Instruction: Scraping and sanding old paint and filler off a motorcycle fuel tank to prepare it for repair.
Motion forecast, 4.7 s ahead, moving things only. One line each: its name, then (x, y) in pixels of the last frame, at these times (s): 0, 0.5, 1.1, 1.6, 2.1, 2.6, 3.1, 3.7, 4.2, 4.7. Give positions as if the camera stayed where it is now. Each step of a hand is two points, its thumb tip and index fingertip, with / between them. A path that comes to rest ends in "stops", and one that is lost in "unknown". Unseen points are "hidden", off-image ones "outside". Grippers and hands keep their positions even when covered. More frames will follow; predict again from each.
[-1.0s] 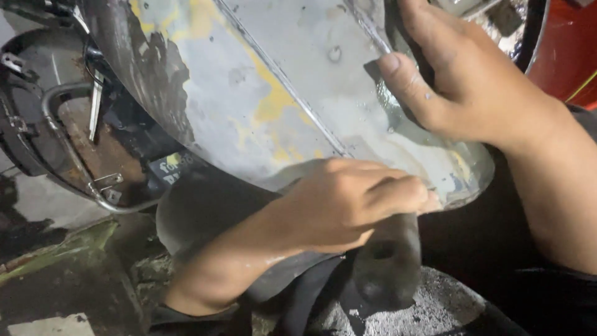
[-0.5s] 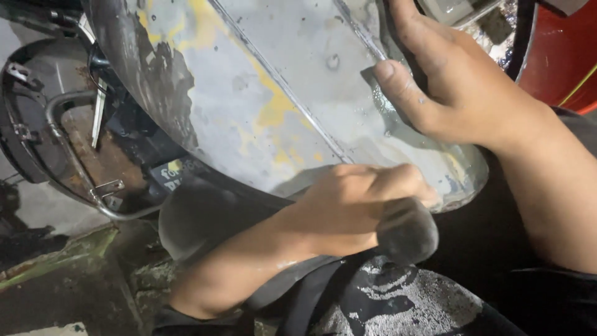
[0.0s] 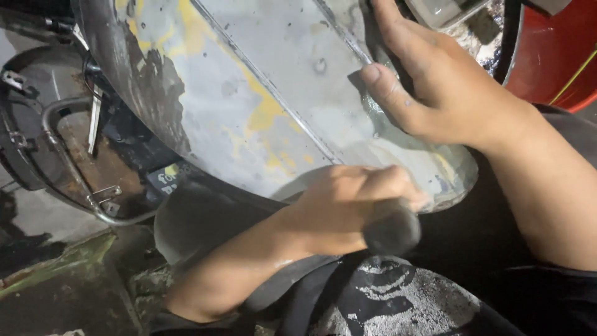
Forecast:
dark-handled scraper: (393, 227) (390, 230) (402, 235) (412, 241) (388, 242) (400, 227) (403, 226) (385, 228) (386, 228) (394, 232)
left hand: (411, 214)/(412, 198) (413, 210)/(398, 207) (418, 207)/(403, 206) (423, 210)/(420, 209) (416, 200)/(381, 209) (402, 206)/(390, 205) (397, 201)/(380, 203) (400, 210)/(382, 203) (399, 212)/(382, 203) (394, 202)/(386, 205)
right hand: (368, 72)/(372, 7) (368, 74)/(370, 10) (366, 69)/(373, 30) (368, 71)/(382, 41) (369, 73)/(366, 13) (371, 72)/(380, 50) (369, 71)/(380, 49) (367, 73)/(371, 43) (367, 72)/(375, 46) (369, 70)/(379, 37)

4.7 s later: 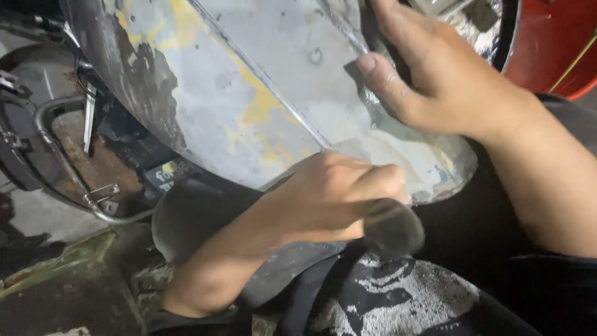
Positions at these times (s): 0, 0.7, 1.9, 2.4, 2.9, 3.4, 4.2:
dark-handled scraper: (392, 226) (383, 229) (390, 233) (377, 229) (368, 227) (365, 223) (394, 221)
left hand: (391, 196)/(384, 199) (391, 202)/(375, 202) (382, 198)/(374, 204) (394, 201)/(373, 203) (391, 198)/(367, 198) (396, 205)/(384, 201) (393, 202)/(390, 197)
right hand: (364, 63)/(373, 29) (365, 63)/(377, 36) (364, 65)/outside (364, 66)/outside (365, 63)/(369, 1) (362, 67)/(362, 12) (364, 63)/(365, 34)

